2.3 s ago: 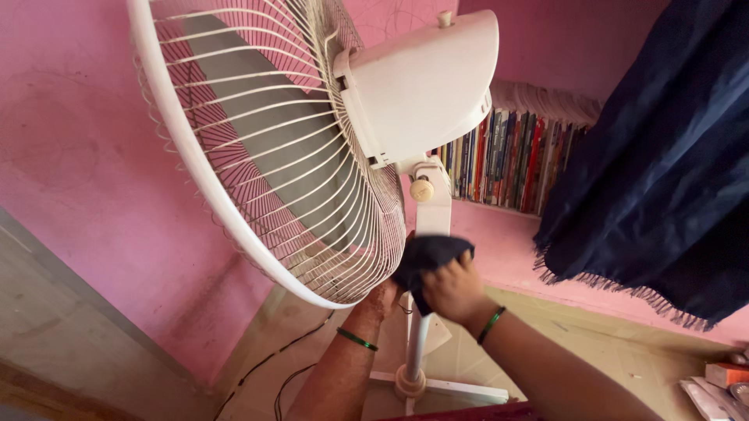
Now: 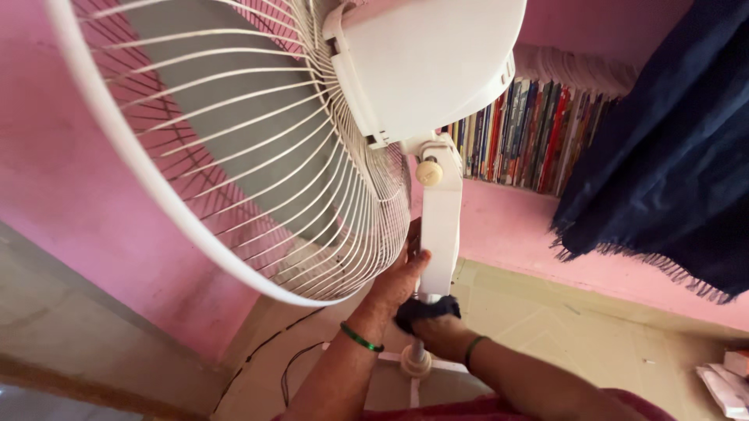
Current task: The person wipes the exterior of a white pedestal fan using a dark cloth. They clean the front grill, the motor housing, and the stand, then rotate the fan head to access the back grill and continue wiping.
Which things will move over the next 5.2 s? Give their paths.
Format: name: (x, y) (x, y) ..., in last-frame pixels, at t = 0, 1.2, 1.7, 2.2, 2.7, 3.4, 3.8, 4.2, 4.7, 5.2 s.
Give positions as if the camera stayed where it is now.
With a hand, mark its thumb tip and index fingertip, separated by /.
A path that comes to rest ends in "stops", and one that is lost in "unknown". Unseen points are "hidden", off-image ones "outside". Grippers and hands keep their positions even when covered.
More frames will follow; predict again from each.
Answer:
dark navy cloth: (426, 310) (427, 311) (429, 323) (434, 302) (483, 179) (427, 140) (411, 161) (406, 164) (434, 155) (416, 148)
white pedestal fan: (351, 131) (294, 143) (306, 144) (316, 137) (331, 131) (336, 120) (338, 119) (340, 126) (340, 127) (348, 120)
left hand: (430, 254)/(427, 222) (431, 257)/(403, 229) (438, 261)/(411, 223) (438, 257)/(414, 220) (445, 249)/(421, 210) (440, 251)/(415, 210) (441, 253)/(417, 209) (444, 256)/(418, 212) (435, 259)/(434, 229) (440, 253)/(417, 214)
right hand: (427, 342)/(422, 330) (427, 270)/(408, 277) (420, 287)/(403, 298) (439, 256)/(419, 255) (523, 178)/(496, 150) (376, 172)/(431, 152) (390, 142)/(404, 103) (390, 151)/(406, 125) (393, 200)/(418, 180) (389, 149)/(396, 123)

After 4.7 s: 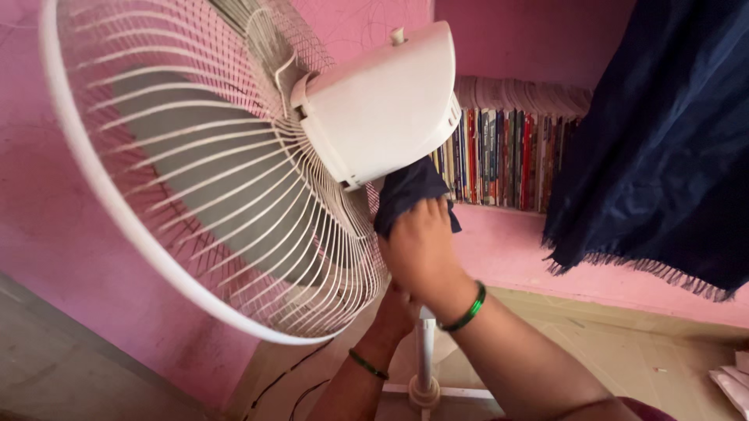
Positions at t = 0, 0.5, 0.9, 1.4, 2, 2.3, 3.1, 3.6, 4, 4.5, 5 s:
dark navy cloth: (412, 191) (395, 186) (432, 209) (415, 175) (432, 159) (430, 173) (441, 174) (450, 263) (434, 178) (445, 258) (463, 307)
left hand: (429, 286)/(425, 257) (432, 280)/(407, 245) (424, 288)/(400, 249) (411, 290)/(404, 247) (385, 294)/(392, 250) (375, 295)/(390, 246) (425, 276)/(402, 243) (431, 278)/(408, 245) (426, 280)/(404, 244) (430, 270)/(409, 231) (425, 277)/(405, 240)
right hand: (379, 234)/(400, 214) (370, 189)/(376, 166) (379, 180)/(369, 167) (389, 183)/(395, 162) (412, 164)/(405, 156) (393, 198)/(398, 175) (424, 164)/(410, 173) (444, 248)/(427, 252) (393, 189)/(397, 181) (415, 274)/(431, 217) (442, 329)/(444, 297)

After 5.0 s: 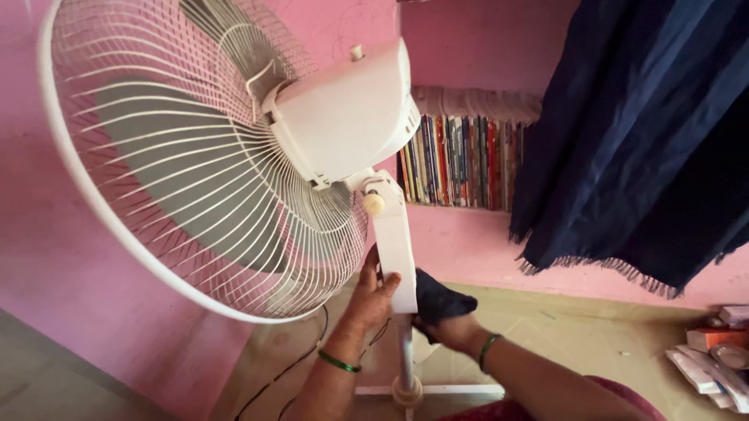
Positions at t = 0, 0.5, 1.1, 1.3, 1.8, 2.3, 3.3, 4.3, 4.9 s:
dark navy cloth: (440, 301) (492, 328) (329, 239) (335, 289) (339, 244) (336, 293) (374, 237) (342, 289) (344, 301)
left hand: (402, 273)/(382, 240) (167, 292)/(158, 262) (221, 319)/(149, 269) (224, 310)/(157, 272) (223, 312)/(154, 266) (218, 312)/(151, 267) (227, 310)/(154, 266) (234, 309)/(158, 265) (224, 315)/(154, 271)
right hand: (421, 322)/(422, 292) (451, 261)/(464, 280) (310, 272)/(301, 229) (314, 336)/(300, 312) (318, 249)/(308, 226) (306, 318)/(299, 285) (378, 228)/(371, 215) (322, 200)/(313, 184) (332, 267)/(325, 250)

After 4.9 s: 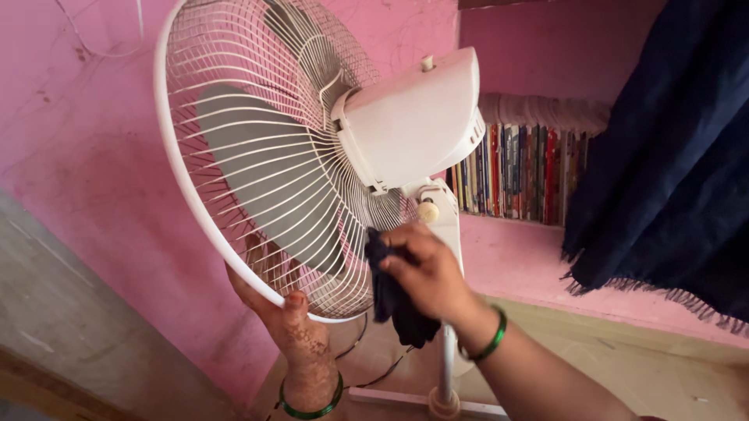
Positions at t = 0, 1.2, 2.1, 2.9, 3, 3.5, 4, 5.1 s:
dark navy cloth: (396, 295) (396, 308) (384, 313) (381, 312) (377, 318) (412, 296) (500, 270) (502, 294)
left hand: (297, 293)/(235, 252) (294, 288)/(231, 250) (293, 289)/(231, 252) (298, 293)/(233, 251) (300, 290)/(235, 251) (307, 288)/(235, 245) (423, 346)/(408, 299) (441, 297)/(448, 284)
right hand: (386, 263)/(381, 246) (387, 256)/(393, 248) (387, 293)/(392, 274) (391, 286)/(399, 279) (384, 302)/(395, 291) (416, 255)/(422, 249) (564, 231)/(514, 208) (575, 287)/(562, 269)

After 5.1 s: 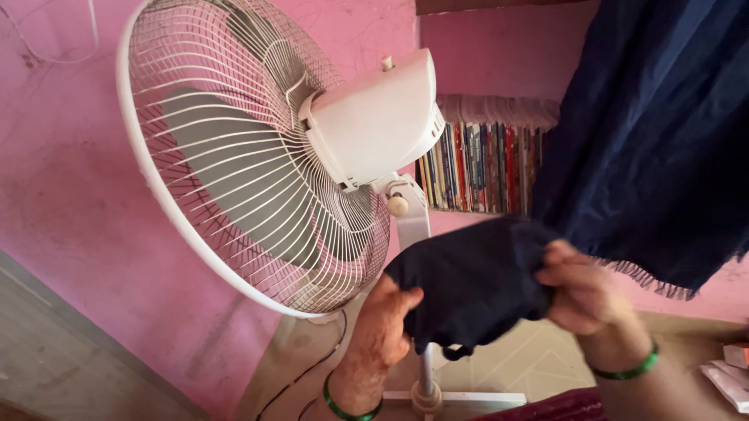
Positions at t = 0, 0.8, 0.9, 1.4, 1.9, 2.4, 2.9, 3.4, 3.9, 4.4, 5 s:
dark navy cloth: (474, 284) (520, 342) (525, 344) (517, 327) (527, 300) (475, 342) (444, 333) (477, 303) (350, 218) (357, 309) (357, 235)
left hand: (416, 291)/(423, 278) (414, 292)/(421, 283) (414, 294)/(424, 284) (414, 310)/(433, 306) (408, 307)/(410, 301) (460, 317)/(459, 305) (429, 295)/(419, 281) (228, 333)/(220, 322) (291, 295)/(201, 266) (265, 292)/(204, 265) (270, 289)/(210, 264)
right hand: (541, 274)/(528, 258) (609, 263)/(606, 260) (627, 268)/(613, 259) (639, 303)/(622, 306) (657, 303)/(671, 298) (478, 307)/(480, 292) (478, 329)/(438, 314) (503, 254)/(498, 261) (351, 258)/(342, 216) (353, 349)/(347, 318) (367, 234)/(356, 212)

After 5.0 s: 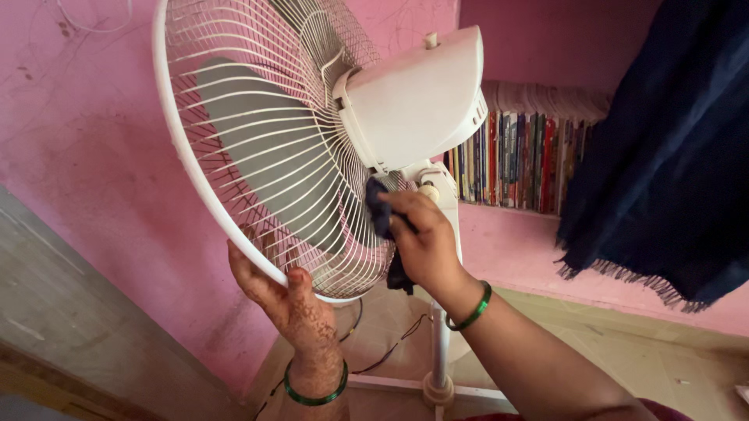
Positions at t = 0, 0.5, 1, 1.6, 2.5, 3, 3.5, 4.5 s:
dark navy cloth: (383, 220) (382, 267) (416, 241) (400, 237) (407, 285) (401, 238) (393, 315) (399, 320)
left hand: (295, 270)/(235, 241) (292, 274)/(236, 244) (300, 275)/(241, 245) (305, 276)/(242, 255) (303, 277)/(245, 258) (308, 274)/(248, 257) (315, 280)/(252, 261) (320, 278)/(254, 257)
right hand: (393, 220)/(383, 196) (388, 283)/(380, 265) (434, 235)/(431, 223) (399, 238)/(404, 226) (411, 287)/(411, 275) (403, 238)/(404, 228) (396, 307)/(397, 299) (397, 297)/(408, 290)

